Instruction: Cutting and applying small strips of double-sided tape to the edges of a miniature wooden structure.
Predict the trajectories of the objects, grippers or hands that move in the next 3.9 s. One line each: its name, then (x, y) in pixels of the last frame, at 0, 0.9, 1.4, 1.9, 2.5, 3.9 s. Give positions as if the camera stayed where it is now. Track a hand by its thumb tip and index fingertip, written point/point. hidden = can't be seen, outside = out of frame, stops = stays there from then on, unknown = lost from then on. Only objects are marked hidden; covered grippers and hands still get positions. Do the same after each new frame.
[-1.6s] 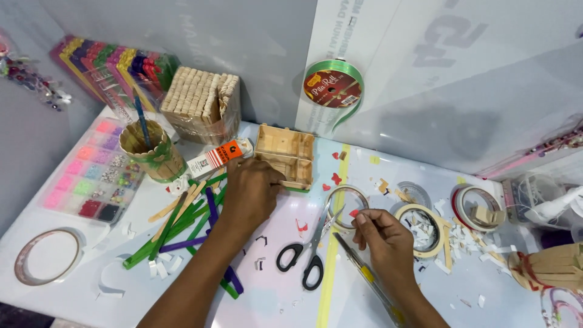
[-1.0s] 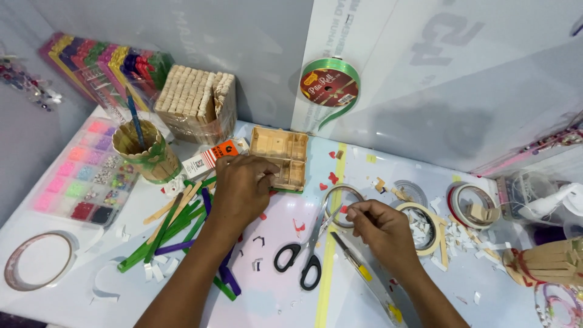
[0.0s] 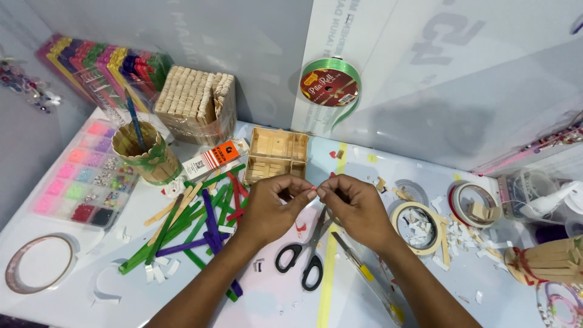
small red paper heart with tape backing: (315, 189) (319, 188) (318, 191) (320, 190) (320, 194) (302, 176)
left hand: (312, 194)/(313, 189) (320, 195)/(317, 191) (314, 197)/(316, 194) (322, 196)/(322, 195) (318, 200)/(320, 201) (299, 177)/(302, 173)
right hand: (323, 190)/(318, 197) (327, 190)/(321, 194) (324, 190)/(318, 195) (329, 187)/(322, 195) (326, 190)/(319, 197) (346, 256)/(355, 256)

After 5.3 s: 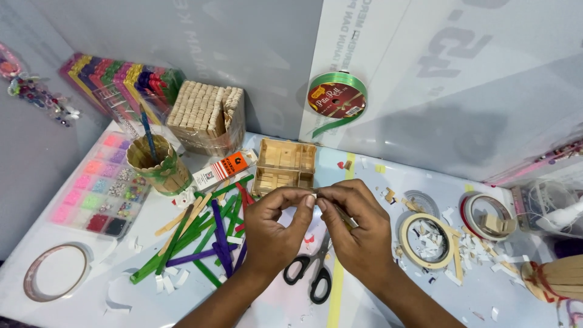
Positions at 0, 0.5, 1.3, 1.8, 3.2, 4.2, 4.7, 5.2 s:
clear and yellow utility knife: (348, 220) (346, 219) (349, 219) (349, 219) (346, 221) (347, 221) (343, 221) (336, 224)
left hand: (312, 199)/(314, 198) (309, 198)/(311, 196) (309, 197)/(311, 195) (309, 197)/(311, 195) (308, 197)/(310, 193) (311, 196)/(309, 187) (309, 195)/(308, 188) (302, 194)/(302, 189)

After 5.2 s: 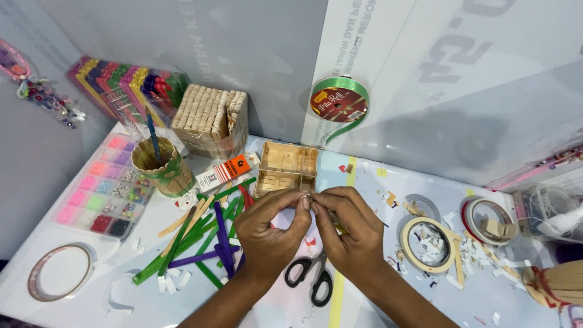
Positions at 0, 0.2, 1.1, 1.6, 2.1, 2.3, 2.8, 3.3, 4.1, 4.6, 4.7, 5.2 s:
clear and yellow utility knife: (339, 226) (337, 225) (350, 219) (347, 217) (346, 216) (347, 212) (349, 217) (348, 215) (347, 216) (345, 221) stops
right hand: (316, 203)/(316, 195) (314, 205)/(314, 195) (328, 198)/(320, 192) (324, 198)/(317, 190) (325, 197)/(316, 193) (328, 193)/(319, 188) (324, 201)/(320, 192) stops

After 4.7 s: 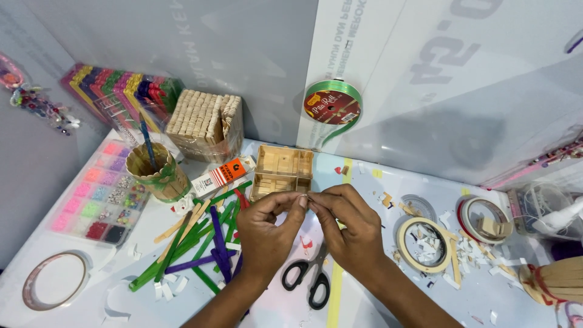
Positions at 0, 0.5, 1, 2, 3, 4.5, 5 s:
clear and yellow utility knife: (341, 223) (343, 222) (343, 223) (343, 223) (343, 222) (347, 216) (349, 213)
right hand: (314, 204)/(312, 195) (318, 203)/(315, 192) (316, 203)/(312, 192) (316, 202)/(314, 192) (317, 201)/(314, 191) (317, 197)/(317, 191) (321, 196)/(324, 195)

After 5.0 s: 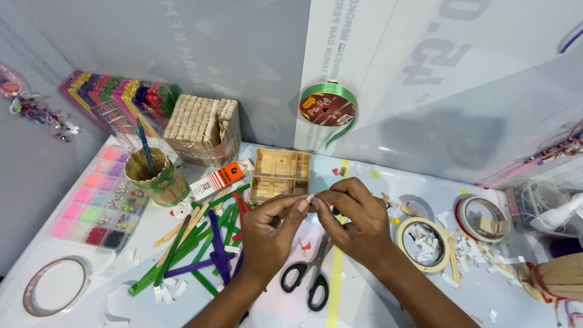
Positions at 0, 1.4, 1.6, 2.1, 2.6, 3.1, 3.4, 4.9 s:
small red paper heart with tape backing: (309, 198) (312, 207) (312, 208) (310, 211) (306, 210) (302, 203) (279, 185) (304, 201)
clear and yellow utility knife: (345, 213) (355, 209) (354, 209) (355, 210) (352, 209) (352, 210) (350, 250) (351, 276)
left hand: (305, 204)/(310, 195) (307, 206)/(309, 203) (305, 206)/(309, 203) (306, 210)/(312, 200) (301, 208)/(312, 199) (296, 202)/(306, 194) (272, 185)/(283, 177) (299, 201)/(310, 186)
right hand: (317, 197)/(320, 196) (318, 208)/(323, 204) (317, 210)/(323, 204) (315, 209)/(322, 205) (314, 208)/(319, 204) (316, 214)/(322, 208) (323, 239)/(331, 236) (323, 220)/(328, 211)

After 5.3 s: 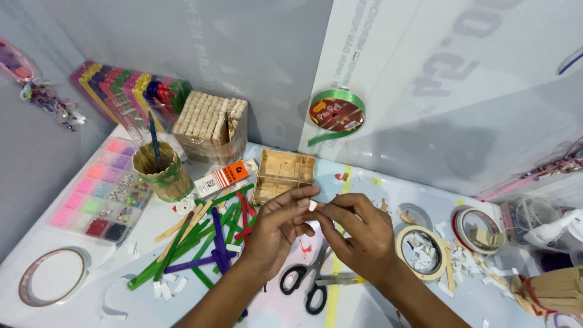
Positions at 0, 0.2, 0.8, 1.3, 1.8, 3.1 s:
small red paper heart with tape backing: (312, 205) (315, 204) (319, 203) (316, 198) (312, 193) (317, 188)
miniature wooden compartment box: (284, 178) (284, 178) (284, 178) (284, 178) (284, 178) (305, 187)
left hand: (308, 204)/(318, 189) (312, 205)/(320, 190) (315, 205)/(314, 197) (308, 202)/(311, 200) (306, 200)/(308, 195) (303, 189)/(311, 190)
right hand: (319, 211)/(323, 205) (323, 208)/(325, 207) (325, 206)/(324, 211) (327, 203)/(319, 200) (317, 199)/(315, 198) (324, 186)/(325, 189)

